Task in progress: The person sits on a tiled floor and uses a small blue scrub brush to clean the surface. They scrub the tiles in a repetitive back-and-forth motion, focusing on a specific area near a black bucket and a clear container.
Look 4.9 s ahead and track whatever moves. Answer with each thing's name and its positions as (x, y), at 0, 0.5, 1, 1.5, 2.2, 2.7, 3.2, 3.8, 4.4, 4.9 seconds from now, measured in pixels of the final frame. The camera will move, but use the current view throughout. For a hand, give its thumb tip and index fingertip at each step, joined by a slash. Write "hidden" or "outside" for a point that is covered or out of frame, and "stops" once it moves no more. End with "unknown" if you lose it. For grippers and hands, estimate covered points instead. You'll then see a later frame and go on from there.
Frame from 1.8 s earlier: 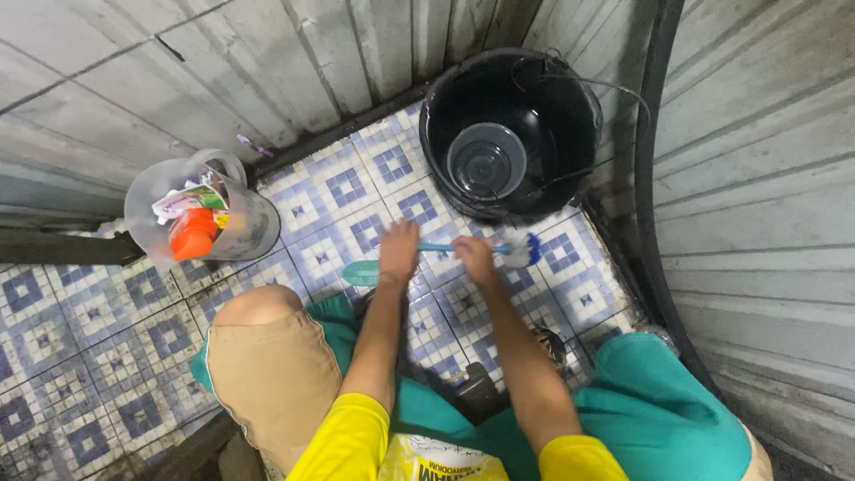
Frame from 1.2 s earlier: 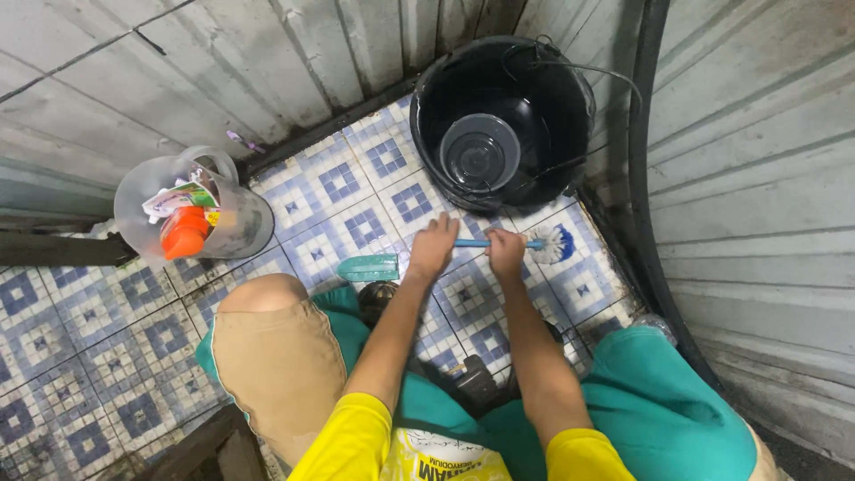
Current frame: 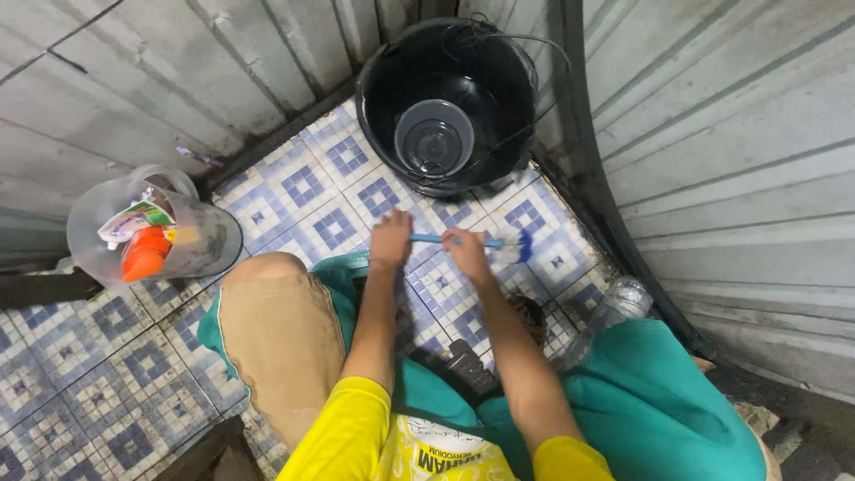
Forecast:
long-handled blue brush with round bristle head: (457, 240) (465, 239) (477, 228) (470, 214) (468, 194) (464, 200) (471, 227) (438, 224) (389, 226) (409, 222)
large black bucket: (446, 108) (446, 108) (446, 108) (447, 108) (446, 91) (442, 86) (446, 100) stops
left hand: (403, 231)/(405, 218) (411, 232)/(409, 220) (430, 222)/(413, 198) (423, 212)/(404, 181) (417, 198)/(406, 177) (410, 204)/(405, 173) (415, 222)/(419, 189) (378, 224)/(375, 198) (316, 240)/(310, 208) (339, 220)/(337, 202)
right hand: (442, 243)/(438, 237) (445, 239)/(443, 236) (458, 209)/(461, 213) (455, 199)/(461, 201) (457, 174)/(458, 196) (451, 182)/(455, 190) (456, 216)/(458, 219) (417, 220)/(415, 223) (361, 232)/(362, 232) (394, 226)/(389, 227)

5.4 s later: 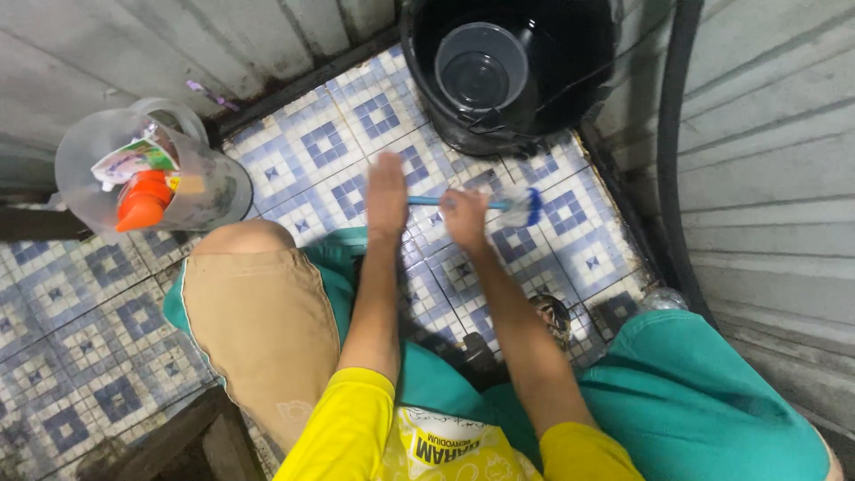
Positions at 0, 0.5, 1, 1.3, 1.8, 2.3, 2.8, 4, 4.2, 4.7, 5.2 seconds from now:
long-handled blue brush with round bristle head: (464, 203) (485, 217) (499, 224) (542, 231) (539, 230) (549, 232) (550, 236) (558, 236) (589, 247) (572, 235) (566, 223)
left hand: (400, 177)/(398, 154) (432, 191)/(425, 155) (448, 197)/(446, 164) (496, 199)/(505, 177) (491, 200)/(500, 187) (512, 206)/(504, 192) (513, 212)/(504, 189) (510, 210)/(514, 199) (544, 221)/(551, 212) (514, 215)/(521, 206) (511, 208)/(518, 199)
right hand: (439, 205)/(440, 202) (459, 206)/(462, 210) (475, 210)/(477, 220) (522, 208)/(522, 220) (518, 213)/(514, 217) (524, 214)/(519, 224) (516, 221)/(518, 224) (531, 228)/(534, 226) (561, 231)/(563, 239) (538, 217)/(540, 230) (539, 207)/(540, 219)

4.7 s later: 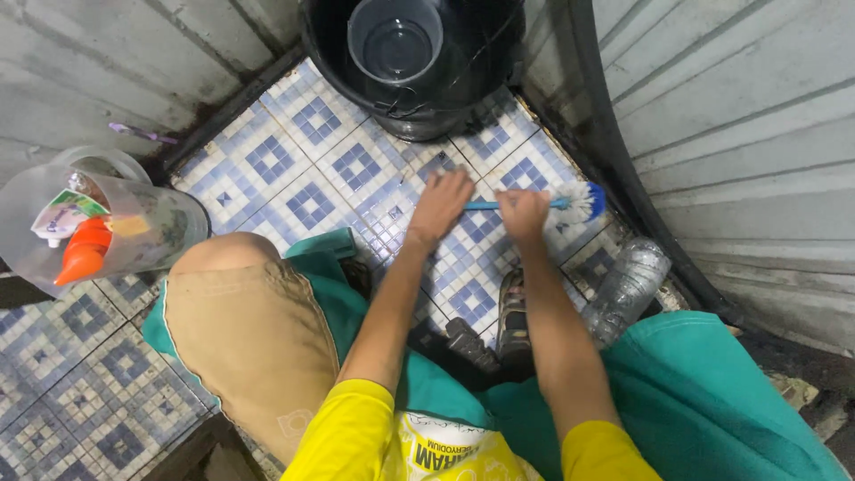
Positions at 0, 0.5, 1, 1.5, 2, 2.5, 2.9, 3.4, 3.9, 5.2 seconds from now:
long-handled blue brush with round bristle head: (524, 204) (515, 194) (504, 192) (503, 189) (473, 192) (453, 201) (432, 202) (423, 207) (426, 202) (423, 199)
left hand: (463, 196)/(467, 186) (458, 190)/(462, 180) (443, 193)/(447, 182) (443, 191)/(448, 180) (405, 193)/(414, 168) (388, 195)/(394, 170) (376, 202)/(361, 174) (366, 206)/(353, 177) (371, 204)/(359, 175) (365, 199)/(349, 169)
right hand: (489, 194)/(494, 206) (487, 183)/(492, 195) (469, 183)/(474, 188) (472, 182)/(477, 187) (459, 194)/(457, 186) (435, 159)/(431, 164) (407, 199)/(409, 168) (397, 202)/(400, 172) (399, 197)/(408, 170) (398, 195)/(404, 163)

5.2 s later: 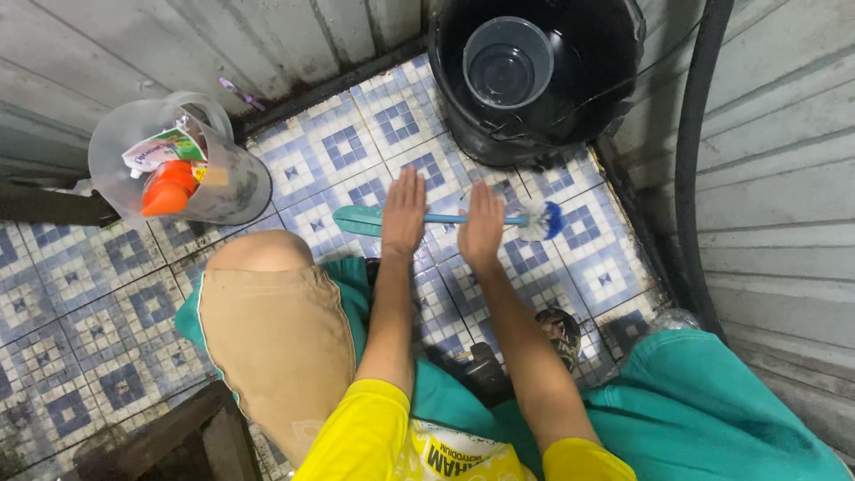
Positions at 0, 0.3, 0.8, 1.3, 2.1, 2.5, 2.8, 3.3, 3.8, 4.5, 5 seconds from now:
long-handled blue brush with round bristle head: (484, 220) (522, 221) (521, 219) (509, 216) (471, 215) (458, 211) (478, 209) (465, 210) (459, 212) (449, 209) (451, 212)
left hand: (429, 207)/(423, 175) (466, 210)/(471, 177) (466, 211)/(468, 177) (449, 206)/(457, 178) (403, 214)/(406, 179) (389, 201)/(398, 166) (418, 189)/(426, 165) (397, 208)/(407, 174) (387, 218)/(399, 177) (388, 206)/(389, 170) (381, 214)/(392, 176)
right hand: (459, 211)/(475, 183) (500, 206)/(517, 184) (499, 208)/(512, 188) (489, 207)/(495, 189) (458, 217)/(449, 192) (444, 217)/(434, 195) (469, 211)/(460, 191) (453, 212)/(445, 193) (451, 217)/(442, 192) (430, 205)/(431, 206) (433, 216)/(431, 204)

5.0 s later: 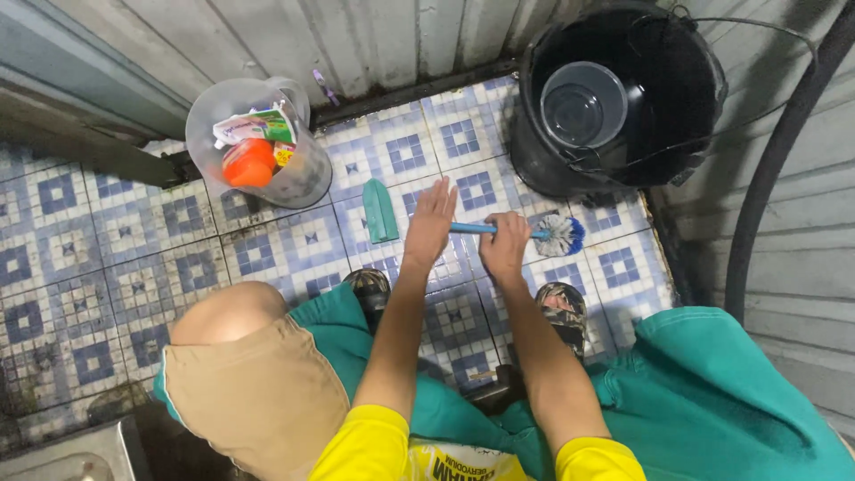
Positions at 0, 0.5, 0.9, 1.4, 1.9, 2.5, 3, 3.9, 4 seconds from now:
long-handled blue brush with round bristle head: (506, 231) (495, 220) (460, 217) (451, 221) (440, 225) (460, 188) (509, 188) (509, 215) (508, 213)
teal hand scrub brush: (379, 211) (379, 211) (379, 211) (363, 208) (353, 210) (371, 209) (366, 206) (358, 207) (358, 207)
left hand: (437, 222)/(456, 188) (430, 220)/(447, 187) (389, 225)/(402, 190) (378, 228)/(391, 191) (372, 241)/(379, 205) (377, 236)/(371, 200) (366, 220)/(359, 193) (495, 214)/(497, 207) (496, 213)/(495, 209)
right hand: (487, 232)/(487, 220) (469, 225)/(479, 223) (434, 231)/(442, 222) (426, 232)/(430, 225) (416, 237)/(419, 238) (443, 174)/(454, 196) (508, 165)/(501, 182) (609, 213)/(583, 227) (599, 216)/(584, 229)

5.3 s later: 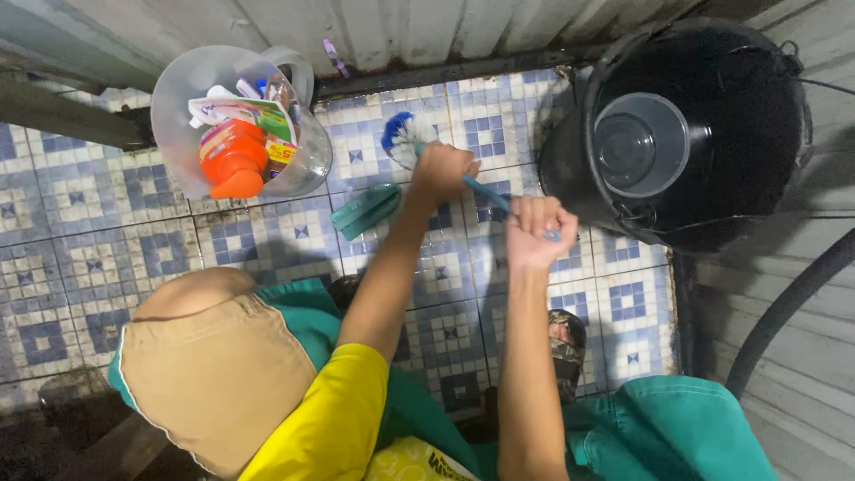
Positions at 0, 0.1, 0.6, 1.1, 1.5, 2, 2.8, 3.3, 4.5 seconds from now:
long-handled blue brush with round bristle head: (474, 184) (496, 202) (466, 202) (456, 226) (424, 205) (441, 217) (435, 206) (436, 203) (478, 213)
left hand: (472, 171)/(462, 172) (493, 197)/(484, 196) (473, 183)/(454, 189) (480, 226)/(466, 224) (439, 181)/(432, 185) (442, 184)/(442, 200) (446, 189)/(443, 190) (437, 190)/(439, 193) (477, 211)/(484, 202)
right hand: (565, 213)/(553, 229) (591, 234)/(579, 248) (533, 227)/(513, 205) (480, 265)/(482, 285) (430, 250)/(433, 275) (454, 246)/(457, 267) (453, 242)/(457, 262) (451, 249)/(446, 261) (508, 248)/(504, 259)

